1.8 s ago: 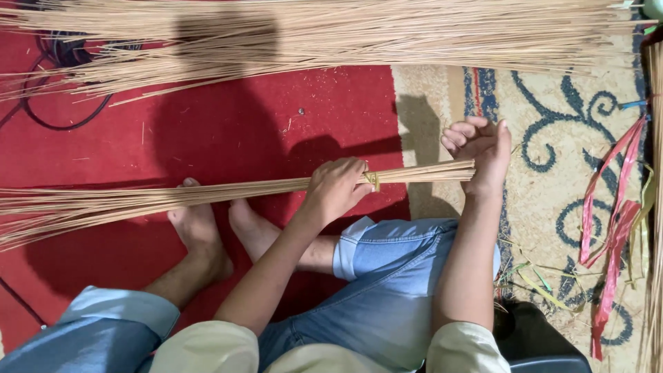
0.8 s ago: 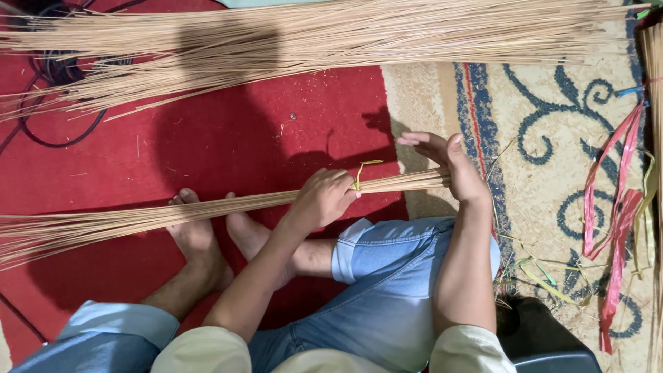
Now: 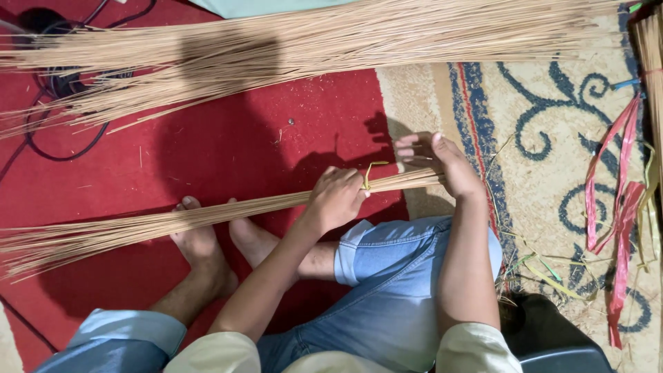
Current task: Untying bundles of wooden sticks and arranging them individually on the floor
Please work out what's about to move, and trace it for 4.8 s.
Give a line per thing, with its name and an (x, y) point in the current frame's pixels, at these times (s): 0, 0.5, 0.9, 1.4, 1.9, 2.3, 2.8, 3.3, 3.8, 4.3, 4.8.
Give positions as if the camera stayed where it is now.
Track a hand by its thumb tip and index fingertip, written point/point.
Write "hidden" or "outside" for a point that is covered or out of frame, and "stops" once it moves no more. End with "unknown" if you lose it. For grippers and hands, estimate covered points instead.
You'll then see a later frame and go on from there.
stick bundle with yellow tie: (226, 211) (213, 219) (203, 202) (185, 200) (142, 162) (132, 102) (348, 55) (495, 11) (599, 90) (554, 58) (506, 195)
left hand: (365, 194)/(356, 191) (326, 203)/(318, 198) (348, 190)/(333, 204) (305, 184)/(310, 170) (289, 185)/(290, 166) (280, 189)/(300, 179) (313, 200)/(330, 191) (328, 201)/(331, 190) (320, 194)/(330, 195) (271, 197)/(275, 199) (220, 189)/(247, 169)
right hand: (436, 130)/(401, 138) (428, 139)/(422, 151) (430, 137)/(425, 144) (444, 146)/(446, 145) (402, 195)/(396, 171) (369, 205)/(367, 187) (337, 221)/(332, 212) (335, 216)/(334, 207) (313, 230)/(309, 208) (381, 188)/(436, 118) (419, 178)/(432, 174)

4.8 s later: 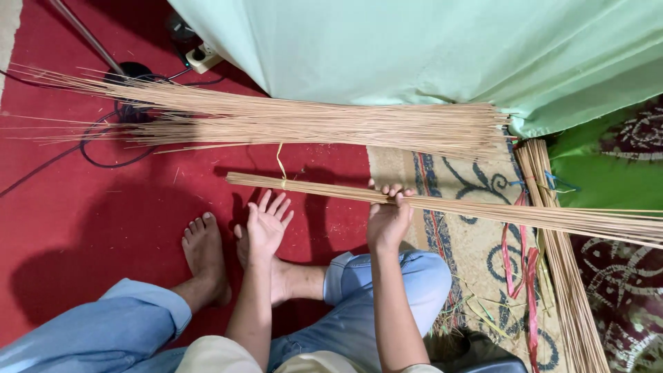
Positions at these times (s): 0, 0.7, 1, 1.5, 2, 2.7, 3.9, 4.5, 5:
stick bundle with yellow tie: (445, 205) (438, 247) (453, 257) (419, 244) (401, 228) (432, 248) (532, 308) (548, 311) (555, 310)
left hand: (250, 199)/(269, 192) (292, 177)/(292, 176) (318, 178)/(314, 173) (296, 170)/(299, 171) (272, 164)/(272, 160) (320, 172)/(321, 170) (479, 219)/(469, 209) (523, 248)/(504, 230) (525, 254)/(515, 230)
right hand: (398, 194)/(405, 192) (426, 237)/(421, 231) (447, 248)/(440, 241) (372, 238)/(367, 238) (358, 215)/(368, 214) (385, 220)/(395, 225) (506, 265)/(511, 266) (527, 277)/(535, 266) (532, 281)/(539, 264)

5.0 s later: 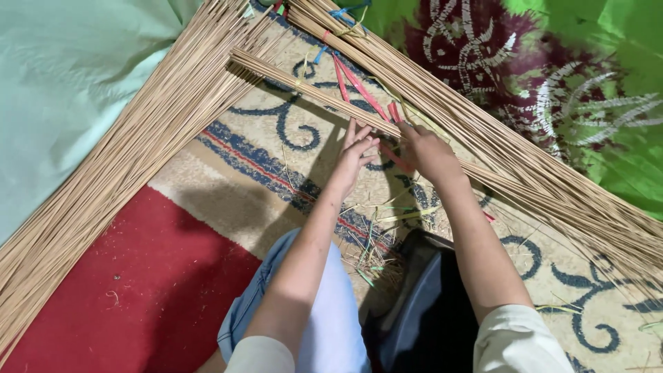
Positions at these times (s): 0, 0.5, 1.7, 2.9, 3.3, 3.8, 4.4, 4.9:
stick bundle with yellow tie: (445, 159) (473, 133) (437, 122) stops
single thin wooden stick: hidden hidden hidden hidden hidden hidden (100, 242) (88, 252)
left hand: (371, 139)/(350, 117) (396, 121)/(388, 78) (393, 122)/(391, 109) (348, 143)/(355, 140) (259, 185)/(267, 179) (135, 254)/(142, 245) (124, 303)/(116, 290) (144, 305)/(120, 290)
right hand: (405, 152)/(399, 127) (425, 110)/(419, 76) (407, 136)/(414, 124) (362, 150)/(370, 147) (274, 187)/(283, 181) (159, 251)/(156, 229) (164, 209)/(144, 193) (151, 197)/(150, 192)

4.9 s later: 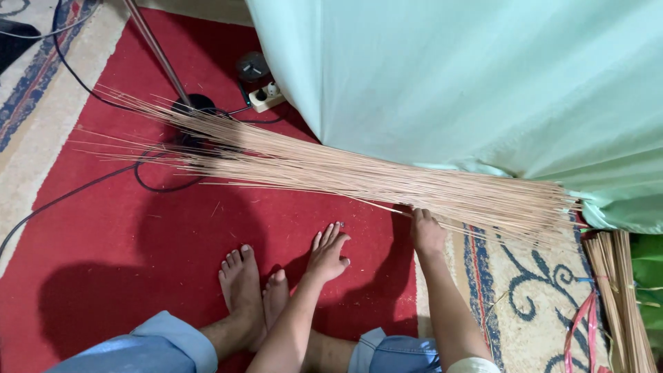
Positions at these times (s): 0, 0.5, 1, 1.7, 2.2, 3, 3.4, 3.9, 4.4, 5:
single thin wooden stick: (347, 196) (328, 247) (381, 268) (402, 267) (372, 257) (309, 254) (300, 247) (298, 243) (299, 251) (292, 254)
left hand: (348, 261)/(349, 238) (373, 281)/(378, 255) (382, 273)/(379, 269) (400, 273)/(394, 274) (372, 261)/(369, 262) (317, 258)/(303, 264) (307, 249)/(300, 254) (325, 252)/(313, 258) (328, 259)/(317, 261) (318, 257)/(311, 260)
right hand: (415, 220)/(416, 217) (431, 265)/(422, 256) (448, 289)/(439, 283) (540, 352)/(536, 345) (510, 352)/(506, 338) (467, 305)/(460, 298) (457, 303)/(454, 294) (456, 308)/(451, 305) (461, 313)/(458, 314) (444, 290)/(437, 285)

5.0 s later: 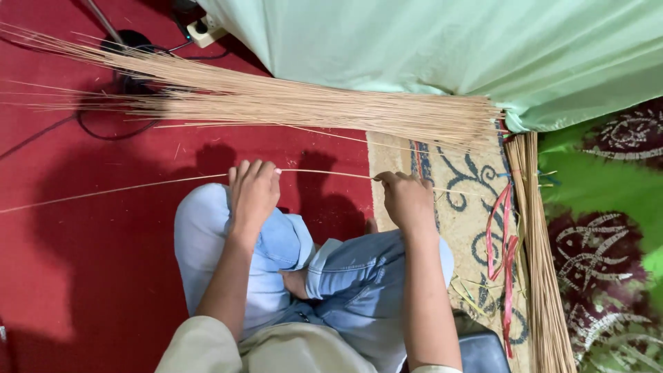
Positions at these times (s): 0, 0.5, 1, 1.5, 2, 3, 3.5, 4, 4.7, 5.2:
single thin wooden stick: (254, 171) (258, 175) (256, 178) (256, 186) (256, 185) (255, 204) (261, 188) (246, 185) (268, 190) (260, 189)
left hand: (277, 170)/(271, 174) (280, 178)/(272, 180) (284, 182)/(275, 185) (297, 189)/(288, 190) (296, 188)/(284, 189) (290, 210)/(278, 210) (272, 188)/(268, 190) (289, 188)/(280, 188) (292, 193)/(282, 193) (290, 194)/(279, 195)
right hand: (384, 183)/(380, 182) (394, 198)/(397, 197) (392, 200)/(393, 198) (401, 195)/(403, 196) (397, 199)/(399, 202) (397, 226)/(398, 225) (385, 194)/(386, 192) (391, 204)/(396, 208) (388, 213)/(391, 212) (391, 210)/(397, 211)

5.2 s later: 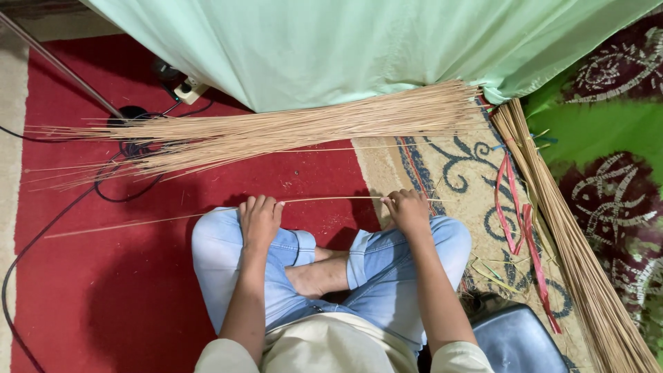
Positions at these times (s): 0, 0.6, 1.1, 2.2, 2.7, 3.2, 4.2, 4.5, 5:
single thin wooden stick: (254, 205) (259, 211) (263, 215) (268, 213) (263, 221) (264, 224) (286, 233) (256, 236) (240, 234)
left hand: (283, 204)/(273, 207) (278, 210)/(270, 216) (288, 211)/(280, 217) (269, 215)/(259, 221) (273, 221)/(264, 227) (293, 223)/(282, 227) (312, 233)/(302, 240) (285, 233)/(276, 239) (296, 233)/(285, 237)
right hand: (383, 199)/(390, 200) (391, 206)/(396, 206) (384, 210)/(386, 209) (400, 216)/(403, 217) (390, 225)/(398, 226) (390, 227)/(393, 228) (366, 236)/(369, 234) (388, 238)/(391, 239) (383, 237)/(386, 237)

